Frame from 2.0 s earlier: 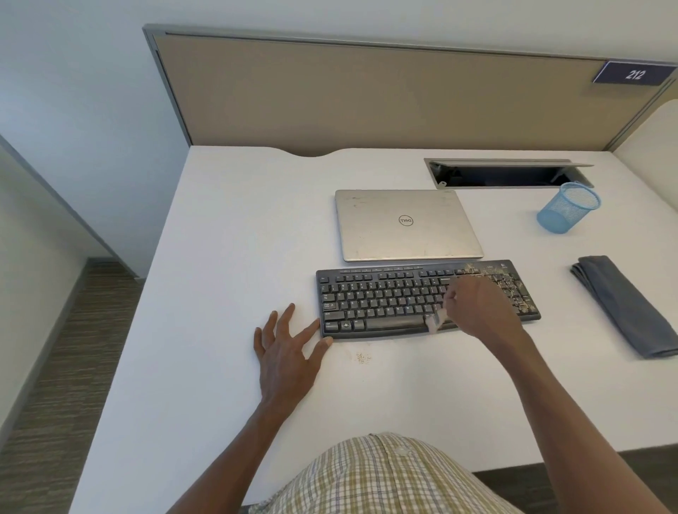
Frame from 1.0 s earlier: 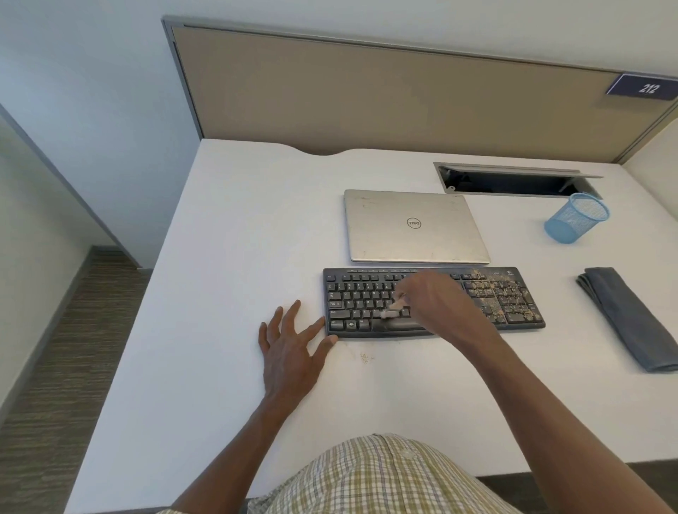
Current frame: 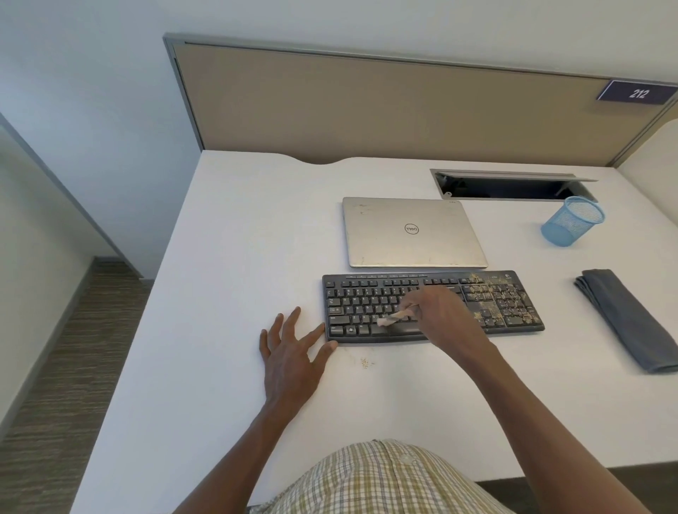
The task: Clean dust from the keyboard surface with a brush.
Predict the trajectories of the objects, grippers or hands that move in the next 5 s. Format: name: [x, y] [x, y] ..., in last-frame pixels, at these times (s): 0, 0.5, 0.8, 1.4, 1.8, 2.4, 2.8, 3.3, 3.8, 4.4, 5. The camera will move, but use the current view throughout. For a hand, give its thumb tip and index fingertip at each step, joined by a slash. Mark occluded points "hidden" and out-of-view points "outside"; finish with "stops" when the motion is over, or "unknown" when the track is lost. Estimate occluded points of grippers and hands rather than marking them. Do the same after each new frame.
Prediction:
small wooden-handled brush: [396, 316] [413, 316] [390, 316] [407, 316] [396, 313] [404, 311] [386, 324] [416, 338] [441, 335] [464, 314] [446, 313]
right hand: [411, 311]/[402, 309] [436, 310]/[421, 310] [412, 311]/[394, 311] [428, 311]/[412, 311] [420, 307]/[403, 308] [421, 301]/[415, 306] [402, 317]/[395, 327] [437, 338]/[428, 339] [462, 333]/[451, 335] [483, 307]/[473, 318] [462, 299]/[461, 316]

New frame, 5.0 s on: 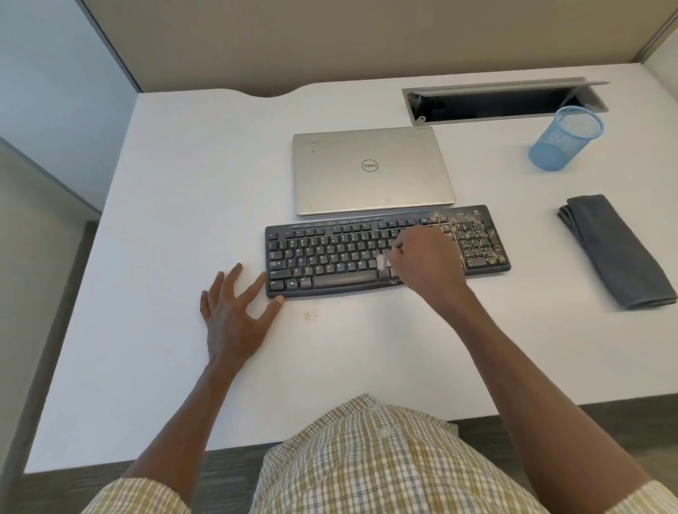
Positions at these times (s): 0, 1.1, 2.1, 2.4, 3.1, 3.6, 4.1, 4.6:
small wooden-handled brush: [387, 261] [381, 262] [388, 277] [397, 269] [403, 262] [408, 273] [394, 254] [395, 257]
right hand: [404, 244]/[402, 263] [399, 248]/[399, 264] [407, 269]/[401, 280] [416, 263]/[407, 273] [417, 255]/[417, 271] [422, 262]/[422, 275] [409, 242]/[410, 254] [411, 247]/[410, 258]

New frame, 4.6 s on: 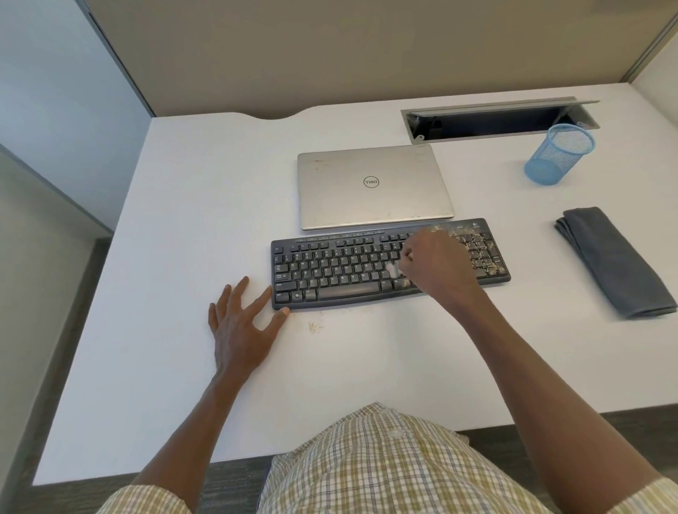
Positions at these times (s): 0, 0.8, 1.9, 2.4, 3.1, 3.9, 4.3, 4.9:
small wooden-handled brush: [396, 268] [408, 257] [431, 269] [411, 266] [400, 276] [387, 291] [388, 273] [421, 270]
right hand: [411, 258]/[411, 269] [425, 245]/[423, 258] [447, 255]/[443, 261] [426, 250]/[424, 262] [416, 261]/[413, 273] [400, 274]/[400, 286] [401, 258]/[392, 265] [441, 256]/[428, 262]

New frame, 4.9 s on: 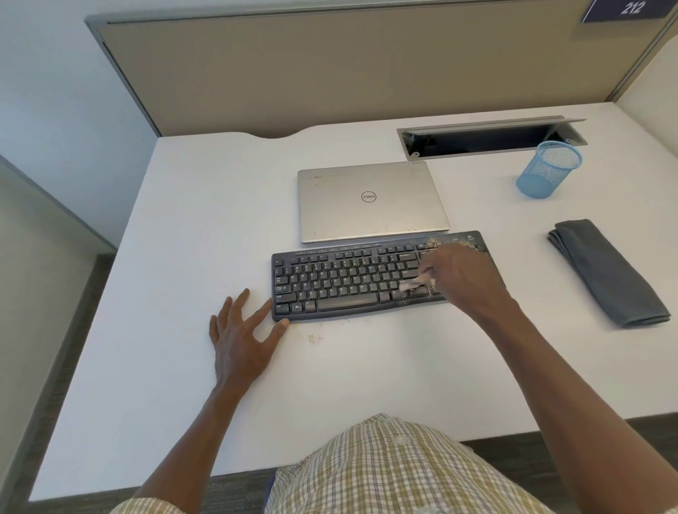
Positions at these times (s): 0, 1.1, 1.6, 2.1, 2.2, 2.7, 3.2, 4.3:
small wooden-handled brush: [417, 281] [427, 271] [449, 283] [436, 295] [427, 288] [443, 299] [405, 301] [435, 290]
right hand: [437, 267]/[425, 273] [443, 255]/[440, 265] [473, 276]/[465, 284] [457, 287]/[449, 293] [448, 279]/[441, 285] [463, 295]/[457, 303] [422, 290]/[423, 306] [456, 283]/[451, 293]

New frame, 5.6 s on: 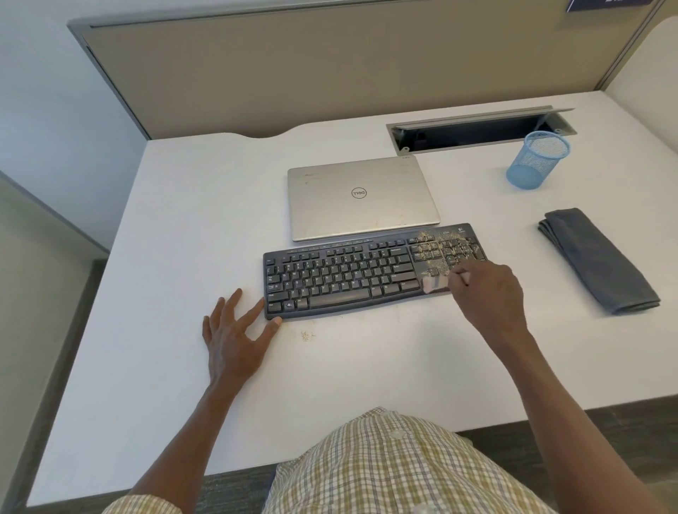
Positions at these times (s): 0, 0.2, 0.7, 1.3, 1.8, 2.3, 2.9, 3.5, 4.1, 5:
small wooden-handled brush: [442, 281] [412, 277] [428, 276] [433, 269] [431, 291] [402, 291] [424, 288] [423, 275] [440, 281] [488, 222]
left hand: [276, 319]/[263, 301] [275, 321]/[263, 302] [275, 321]/[263, 302] [275, 321]/[264, 302] [275, 321]/[264, 302] [275, 321]/[263, 302] [277, 321]/[263, 301] [288, 319]/[250, 287] [372, 358]/[335, 306] [438, 347]/[391, 300]
right hand: [463, 274]/[456, 278] [432, 266]/[425, 273] [447, 266]/[441, 276] [456, 259]/[446, 267] [449, 278]/[447, 285] [421, 283]/[413, 290] [443, 279]/[438, 288] [444, 270]/[435, 275] [461, 281]/[453, 275] [505, 221]/[506, 220]

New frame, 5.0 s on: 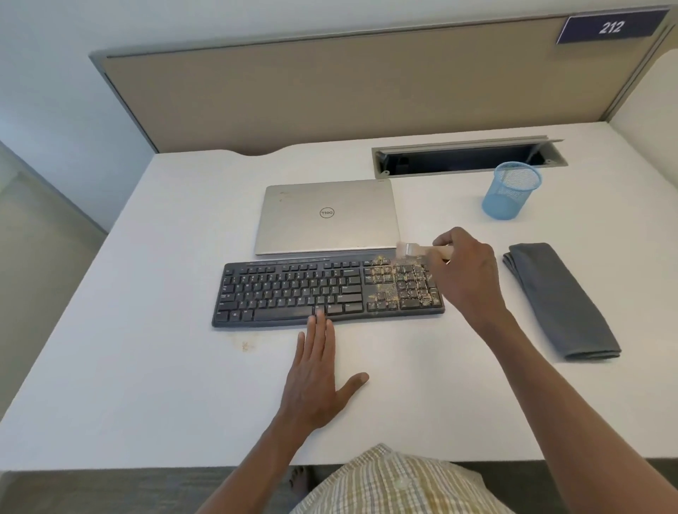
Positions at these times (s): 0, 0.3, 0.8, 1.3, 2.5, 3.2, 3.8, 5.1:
small wooden-handled brush: [418, 250] [398, 255] [400, 251] [371, 244] [404, 247] [422, 236] [409, 237] [407, 251]
left hand: [365, 371]/[328, 319] [356, 370]/[316, 318] [351, 364]/[324, 322] stops
right hand: [434, 250]/[437, 249] [417, 257]/[419, 256] [415, 246]/[414, 247] [382, 237]/[381, 240] [415, 238]/[418, 240] [433, 225]/[437, 228] [421, 224]/[422, 226] [418, 243]/[421, 243]

